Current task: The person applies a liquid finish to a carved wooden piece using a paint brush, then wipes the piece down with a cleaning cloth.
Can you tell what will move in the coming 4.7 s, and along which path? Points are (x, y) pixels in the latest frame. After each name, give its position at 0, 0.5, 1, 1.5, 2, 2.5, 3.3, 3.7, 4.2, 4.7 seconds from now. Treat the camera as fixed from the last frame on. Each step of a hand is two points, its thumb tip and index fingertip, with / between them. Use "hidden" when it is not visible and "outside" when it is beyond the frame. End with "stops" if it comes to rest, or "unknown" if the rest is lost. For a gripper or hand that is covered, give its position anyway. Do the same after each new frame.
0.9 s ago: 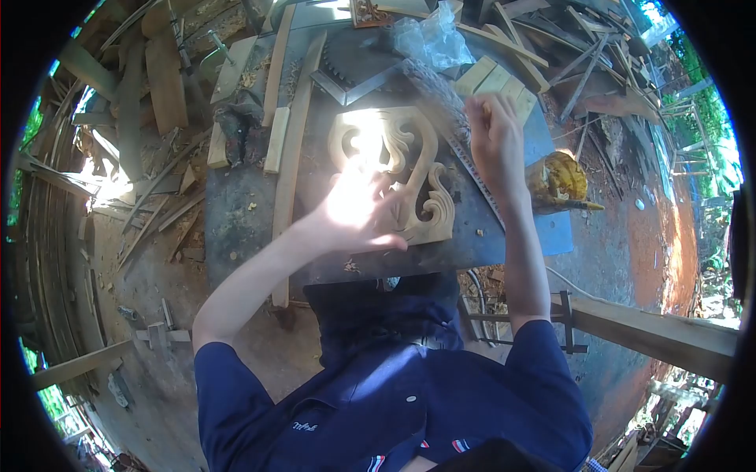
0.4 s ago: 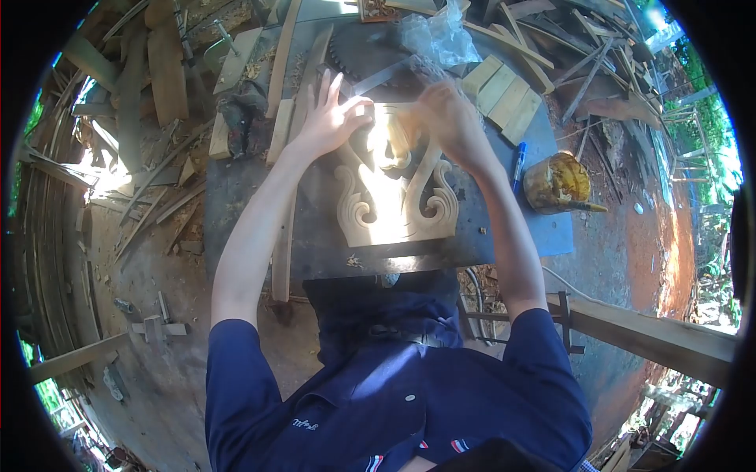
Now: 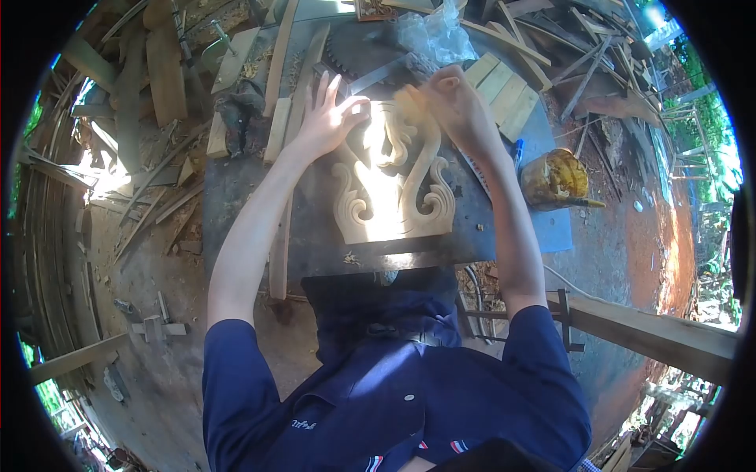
orange-handled paint brush: (419, 97) (430, 100) (412, 98) (404, 98) (399, 96) (387, 101) (373, 97) (370, 98) (358, 84) (351, 92)
right hand: (431, 92)/(436, 86) (436, 91)/(440, 84) (427, 83)/(429, 76) (406, 85)/(412, 81) (403, 89)/(415, 84) (381, 99)/(392, 94) (373, 79)/(382, 73) (371, 74)/(382, 68) (358, 77)/(368, 71) (344, 78)/(350, 73)

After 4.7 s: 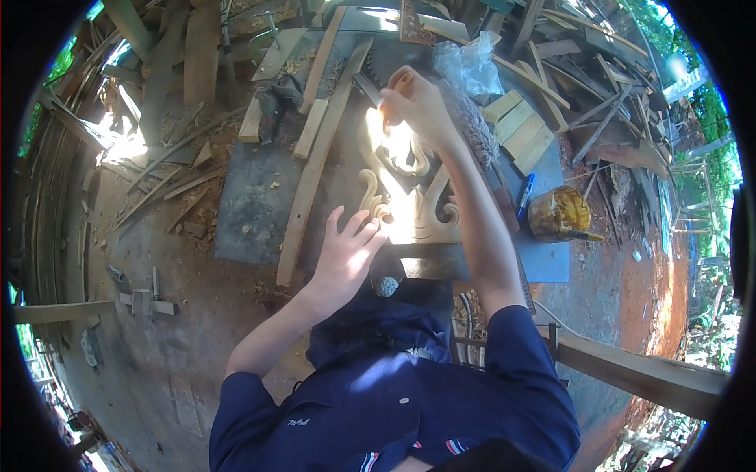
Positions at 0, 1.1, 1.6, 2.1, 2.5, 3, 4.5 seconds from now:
orange-handled paint brush: (391, 104) (397, 157) (390, 162) (388, 177) (384, 199) (385, 189) (456, 192)
left hand: (374, 247)/(383, 236) (348, 251)/(357, 242) (364, 255)/(365, 246) (371, 255)/(354, 257) (372, 252)/(350, 257) (371, 251)/(349, 256) (387, 249)/(386, 234)
right hand: (387, 90)/(392, 87) (386, 135)/(396, 134) (387, 141)/(395, 140) (386, 146)/(395, 142) (389, 164)/(399, 163) (374, 170)/(385, 167) (463, 187)/(471, 187)

